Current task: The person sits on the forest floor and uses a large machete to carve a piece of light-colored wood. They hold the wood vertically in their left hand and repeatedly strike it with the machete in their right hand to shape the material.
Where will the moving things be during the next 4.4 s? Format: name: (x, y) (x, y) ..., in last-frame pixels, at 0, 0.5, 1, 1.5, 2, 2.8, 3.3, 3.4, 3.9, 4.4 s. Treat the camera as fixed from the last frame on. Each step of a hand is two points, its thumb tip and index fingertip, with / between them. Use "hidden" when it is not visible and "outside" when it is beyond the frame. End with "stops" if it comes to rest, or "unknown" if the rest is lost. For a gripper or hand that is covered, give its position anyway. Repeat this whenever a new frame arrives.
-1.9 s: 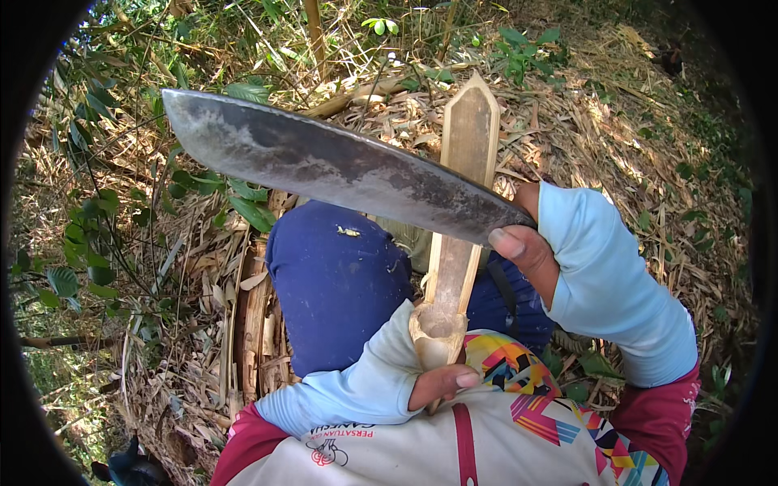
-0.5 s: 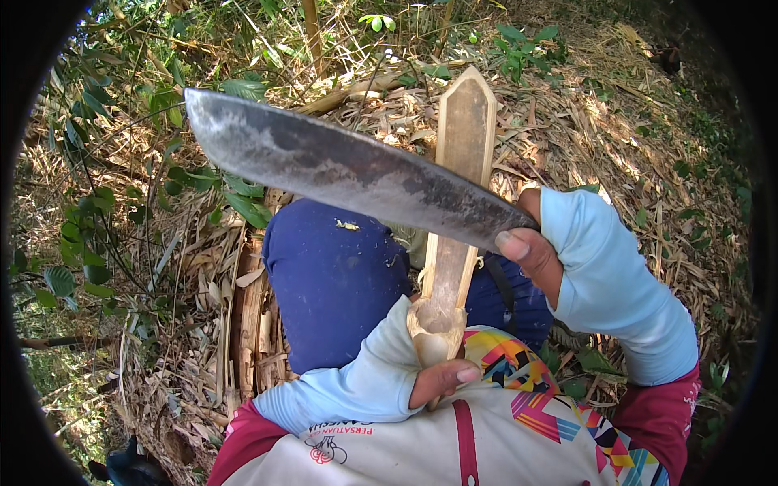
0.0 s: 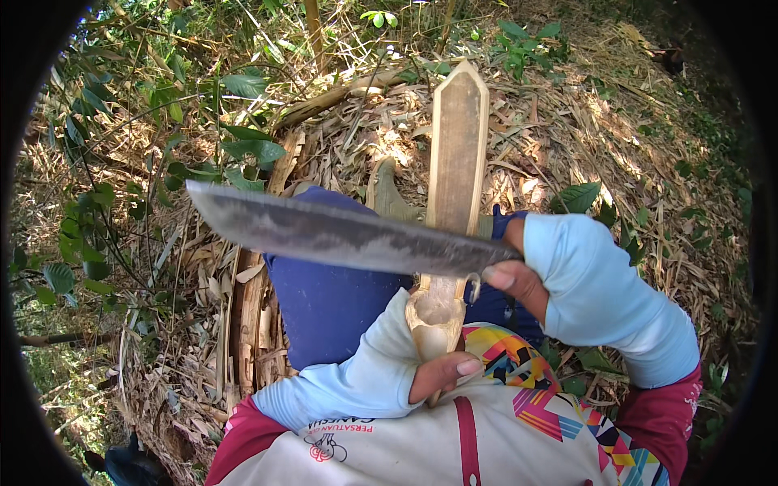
large steel machete: (377, 243) (374, 272) (375, 171) (352, 182) (359, 168) (380, 181) (366, 241) (364, 264) (376, 156) (333, 189)
pointed light-colored bamboo piece: (451, 228) (449, 233) (449, 241) (450, 248) (456, 246) (452, 249) (451, 224) (445, 233) (440, 245) (442, 253)
left hand: (474, 362)/(465, 292) (472, 364)/(460, 288) (473, 380)/(454, 305) (468, 390)/(456, 346) (478, 384)/(464, 326) (475, 380)/(469, 300) (483, 374)/(449, 365) (480, 372)/(450, 361) (464, 387)/(446, 358) (441, 397)/(447, 338)
right hand: (491, 277)/(534, 272) (491, 286)/(530, 276) (510, 238)/(552, 244) (496, 245)/(541, 246) (499, 248)/(535, 249) (497, 268)/(539, 268) (493, 279)/(533, 278) (492, 284)/(534, 284) (509, 255)/(540, 268) (491, 253)/(543, 261)

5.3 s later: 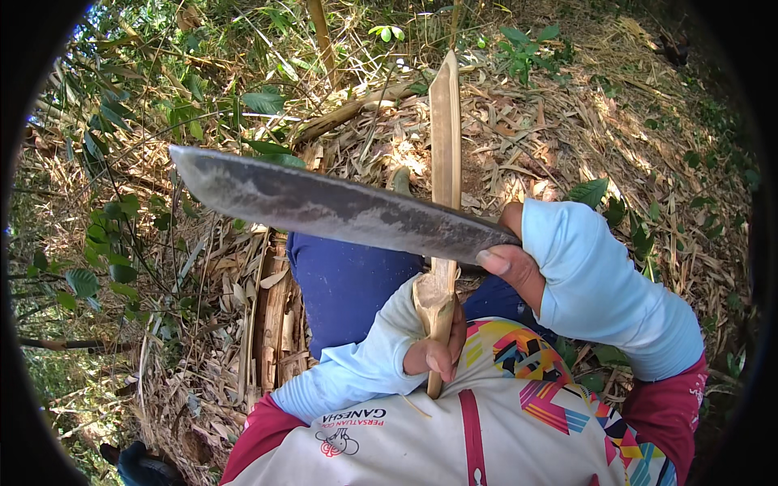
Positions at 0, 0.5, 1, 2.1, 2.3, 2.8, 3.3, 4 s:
large steel machete: (365, 215) (376, 242) (391, 211) (400, 176) (397, 186) (396, 249) (410, 175) (407, 226)
pointed light-colored bamboo piece: (446, 202) (445, 223) (446, 193) (464, 233) (465, 237) (465, 227) (466, 229) (470, 210)
left hand: (462, 359)/(452, 331) (463, 356)/(457, 323) (465, 347)/(464, 303) (486, 341)/(474, 332) (485, 339)/(477, 314) (486, 335)/(475, 292) (477, 336)/(461, 275) (480, 333)/(459, 274)
right hand: (485, 260)/(525, 257) (486, 277)/(521, 272) (492, 264)/(528, 263) (502, 233)/(541, 232) (501, 228)/(541, 232) (499, 254)/(537, 249) (508, 223)/(547, 220) (505, 254)/(544, 250)

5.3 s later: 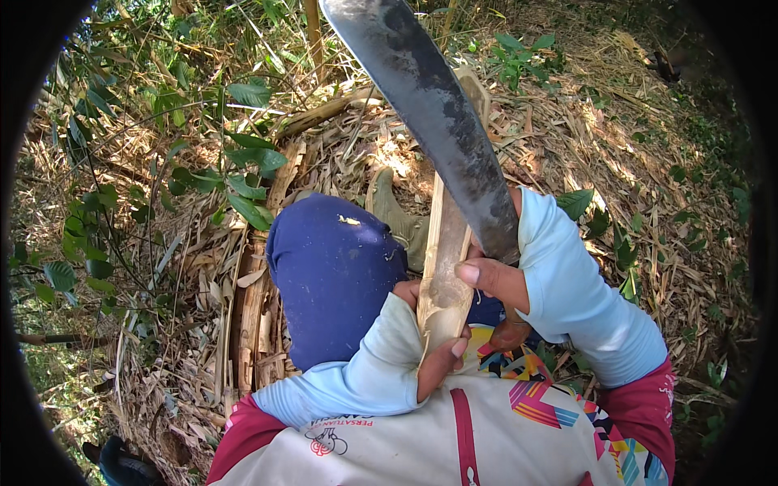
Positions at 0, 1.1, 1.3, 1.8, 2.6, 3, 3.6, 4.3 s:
large steel machete: (444, 122) (543, 120) (539, 126) (393, 362) (596, 203) (567, 197) (402, 382) (362, 390)
pointed light-colored bamboo piece: (447, 238) (438, 241) (443, 238) (433, 234) (408, 253) (487, 218) (458, 252) (412, 281)
left hand: (462, 344)/(440, 292) (446, 366)/(459, 304) (449, 366)/(462, 299) (458, 384)/(453, 286) (387, 336)/(451, 271) (482, 332)/(478, 230) (455, 344)/(474, 252) (429, 344)/(438, 293)
right hand: (467, 268)/(478, 218) (511, 245)/(523, 221) (530, 258)/(530, 231) (515, 320)/(496, 291) (566, 287)/(550, 239) (523, 331)/(529, 262) (522, 342)/(508, 313) (491, 340)/(488, 325)

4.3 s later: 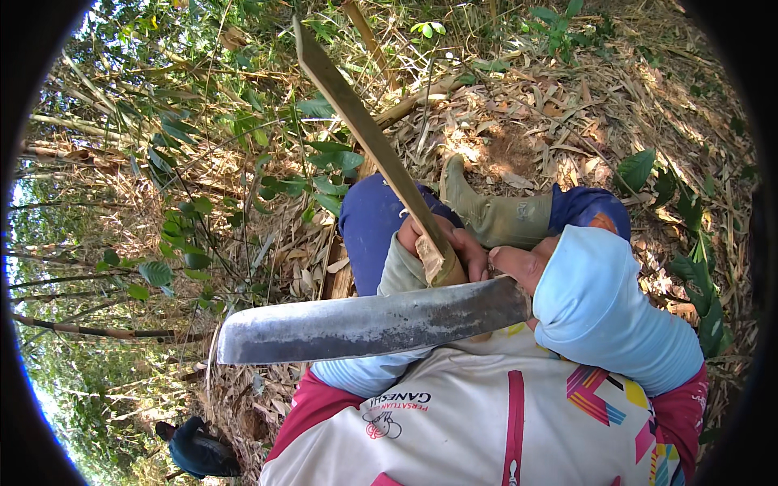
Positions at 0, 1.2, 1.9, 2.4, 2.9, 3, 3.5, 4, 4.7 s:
large steel machete: (395, 323) (393, 334) (390, 340) (398, 340) (399, 317) (399, 322) (393, 319) (389, 326) (393, 335)
pointed light-colored bamboo piece: (421, 216) (444, 229) (453, 237) (461, 239) (461, 232) (457, 234) (451, 231) (449, 235) (450, 245)
left hand: (435, 268)/(451, 230) (486, 380)/(453, 236) (486, 356)/(448, 240) (490, 335)/(447, 242) (494, 356)/(452, 221) (484, 359)/(457, 229) (485, 371)/(451, 231) (479, 365)/(449, 234) (481, 359)/(458, 243)
right hand: (516, 281)/(516, 269) (517, 297)/(502, 271) (513, 298)/(516, 291) (518, 296)/(521, 290) (524, 301)/(523, 293) (523, 302)/(521, 291) (519, 300)/(514, 290) (523, 319)/(512, 298) (524, 322)/(509, 296)

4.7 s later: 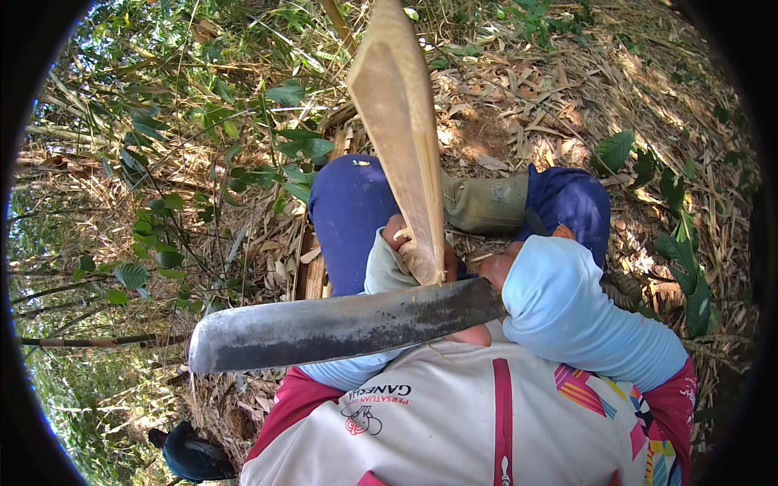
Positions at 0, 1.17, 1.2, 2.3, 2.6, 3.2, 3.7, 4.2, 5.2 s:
large steel machete: (368, 323) (385, 310) (385, 309) (401, 304) (406, 304) (412, 328) (417, 330) (415, 324) (420, 321)
pointed light-colored bamboo piece: (423, 225) (427, 227) (427, 227) (465, 216) (487, 229) (503, 233) (509, 237) (520, 254) (523, 254)
left hand: (462, 344)/(431, 223) (459, 306)/(425, 224) (466, 298)/(427, 222) (490, 340)/(456, 219) (497, 350)/(469, 225) (503, 355)/(481, 233) (508, 355)/(484, 237) (512, 332)/(471, 230) (513, 320)/(468, 235)
right hand: (505, 304)/(488, 278) (514, 287)/(511, 271) (514, 282)/(510, 270) (524, 275)/(520, 264) (531, 282)/(530, 268) (533, 291)/(529, 278) (534, 294)/(531, 279) (536, 289)/(523, 263) (542, 287)/(525, 264)

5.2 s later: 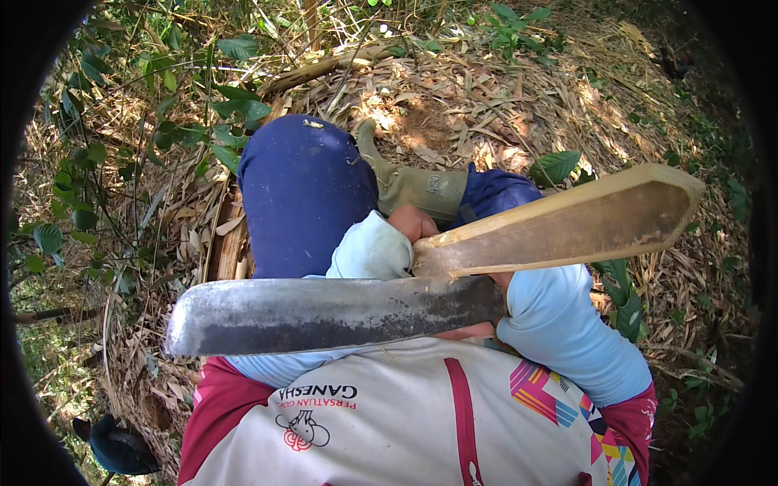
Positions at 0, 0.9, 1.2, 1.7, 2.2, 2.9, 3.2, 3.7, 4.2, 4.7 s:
large steel machete: (359, 311) (557, 118) (523, 72) (487, 54) (549, 64) (389, 153) (400, 151) (393, 154) (409, 161) (510, 55)
pointed light-colored bamboo piece: (474, 248) (415, 162) (411, 155) (414, 159) (404, 157) (429, 137) (435, 134) (430, 139) (441, 142) (398, 156)
left hand: (457, 315)/(417, 221) (441, 239)/(397, 180) (430, 236)/(396, 170) (426, 239)/(409, 168) (417, 225)/(407, 184) (434, 248)/(422, 173) (437, 247)/(423, 175) (439, 250)/(433, 189) (442, 256)/(438, 183) (387, 201)/(407, 179)
right hand: (496, 284)/(479, 259) (488, 240)/(498, 227) (454, 202)/(460, 182) (437, 193)/(438, 160) (534, 240)/(524, 195) (497, 248)/(499, 222) (505, 242)/(513, 257) (496, 250)/(501, 226) (506, 255)/(516, 270) (507, 210)/(509, 183)

